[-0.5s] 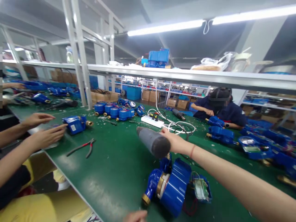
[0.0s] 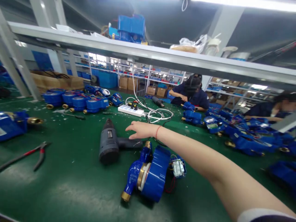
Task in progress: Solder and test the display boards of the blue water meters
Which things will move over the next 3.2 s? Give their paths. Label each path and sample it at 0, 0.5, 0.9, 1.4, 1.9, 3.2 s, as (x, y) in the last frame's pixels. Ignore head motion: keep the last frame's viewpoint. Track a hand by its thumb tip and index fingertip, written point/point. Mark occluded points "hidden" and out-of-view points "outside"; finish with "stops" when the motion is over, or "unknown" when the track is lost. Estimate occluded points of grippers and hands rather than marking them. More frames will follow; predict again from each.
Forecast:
LCD display board in blue case: (178, 167) (178, 167) (180, 195) (176, 217) outside (172, 218)
right hand: (131, 138)/(128, 132) (186, 168)/(176, 158) (186, 188)/(184, 195) (187, 211)/(182, 211) outside/(193, 209) (205, 160)/(198, 155)

